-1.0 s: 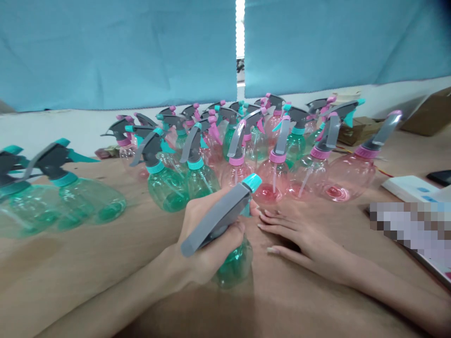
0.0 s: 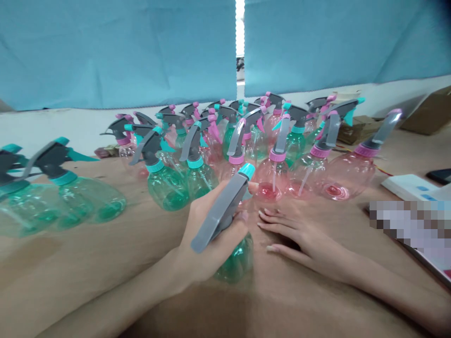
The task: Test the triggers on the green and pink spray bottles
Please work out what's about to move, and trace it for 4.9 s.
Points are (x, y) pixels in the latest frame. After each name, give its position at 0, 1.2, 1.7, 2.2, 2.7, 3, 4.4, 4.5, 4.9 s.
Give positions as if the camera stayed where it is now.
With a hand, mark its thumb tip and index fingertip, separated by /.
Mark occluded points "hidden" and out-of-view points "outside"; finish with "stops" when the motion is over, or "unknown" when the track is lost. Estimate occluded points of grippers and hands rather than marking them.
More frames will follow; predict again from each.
green spray bottle with grey head: (230, 240) hidden (231, 243) (236, 241) (231, 239) (217, 240) (116, 200) (118, 198) (124, 192)
green spray bottle with grey head: (163, 177) (163, 177) (163, 177) (163, 177) (163, 177) (163, 177) (151, 187) (153, 187) (158, 188)
right hand: (271, 250)/(257, 225) (271, 250)/(256, 225) (270, 249)/(257, 225) (270, 257)/(258, 231) (242, 301)/(239, 217) (219, 307)/(214, 225) (128, 186)/(160, 167) (131, 184)/(160, 170) (149, 183)/(161, 173)

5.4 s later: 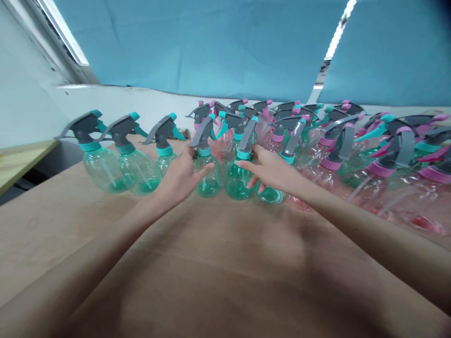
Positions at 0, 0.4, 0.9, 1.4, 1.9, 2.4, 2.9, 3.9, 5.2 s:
green spray bottle with grey head: (241, 168) (241, 168) (240, 190) (317, 284) (380, 275) (353, 253) (352, 246) (311, 242) (307, 242)
left hand: (213, 165)/(202, 147) (205, 173)/(193, 146) (221, 217)/(201, 178) (367, 259)/(314, 175) (409, 237)/(393, 207) (406, 222)/(392, 208) (397, 223)/(383, 217) (232, 120)/(237, 125) (338, 304)/(322, 195)
right hand: (234, 163)/(240, 158) (234, 164)/(239, 157) (233, 186)/(239, 178) (291, 277)/(276, 249) (360, 294)/(327, 236) (345, 289)/(318, 234) (337, 305)/(317, 221) (323, 300)/(303, 226) (317, 291)/(298, 218)

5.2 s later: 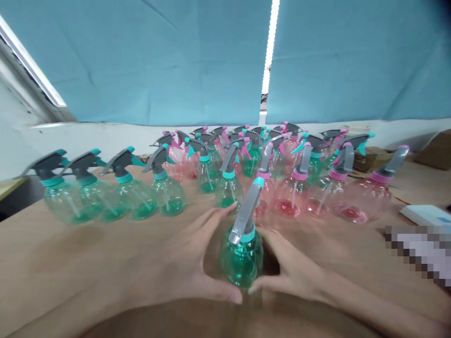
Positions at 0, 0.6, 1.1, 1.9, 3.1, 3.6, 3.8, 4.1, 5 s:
green spray bottle with grey head: (242, 248) (247, 245) (244, 236) (244, 233) (250, 231) stops
left hand: (237, 295)/(238, 206) (266, 222)/(265, 208) (260, 218)/(261, 207) (261, 215)/(263, 212) (264, 214)/(267, 197) (261, 214)/(268, 194) (261, 215)/(265, 201) (262, 214)/(267, 198) (263, 211)/(261, 211)
right hand: (249, 292)/(242, 227) (253, 301)/(241, 231) (281, 274)/(270, 234) (284, 270)/(271, 237) (284, 267)/(269, 244) stops

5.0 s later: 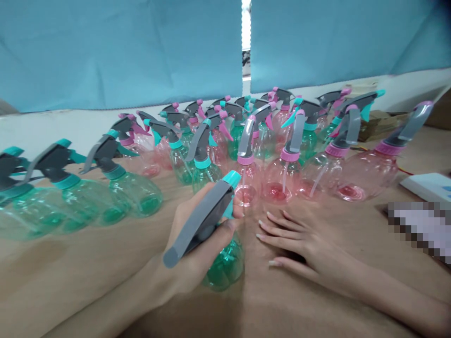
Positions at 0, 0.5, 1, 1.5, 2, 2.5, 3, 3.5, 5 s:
left hand: (237, 217)/(234, 218) (240, 214)/(248, 198) (236, 219)/(248, 193) (239, 219)/(250, 198) (237, 222)/(251, 194) (235, 231)/(255, 199) (232, 233)/(245, 209) (232, 229)/(259, 193) (231, 238)/(261, 194)
right hand: (274, 264)/(256, 237) (275, 274)/(256, 239) (277, 280)/(257, 237) stops

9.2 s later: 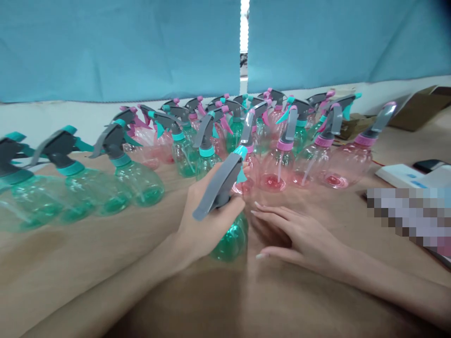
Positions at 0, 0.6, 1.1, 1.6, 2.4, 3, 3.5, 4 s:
green spray bottle with grey head: (227, 221) (209, 246) (170, 202) (175, 181) (174, 175) (170, 170) stops
green spray bottle with grey head: (208, 162) (208, 162) (208, 162) (208, 162) (208, 162) (208, 168) (211, 170) (240, 230)
left hand: (236, 195)/(236, 195) (225, 215)/(229, 199) (119, 232)/(124, 211) (140, 235)/(146, 232) (149, 233)/(156, 229) (205, 176)/(195, 160) (219, 176)/(200, 169) (257, 248)/(220, 230)
right hand: (260, 253)/(253, 216) (201, 282)/(211, 229) (155, 226)/(175, 189) (170, 195)/(181, 174) (176, 189)/(181, 162) (228, 199)/(227, 196) (258, 213)/(254, 212) (250, 272)/(238, 215)

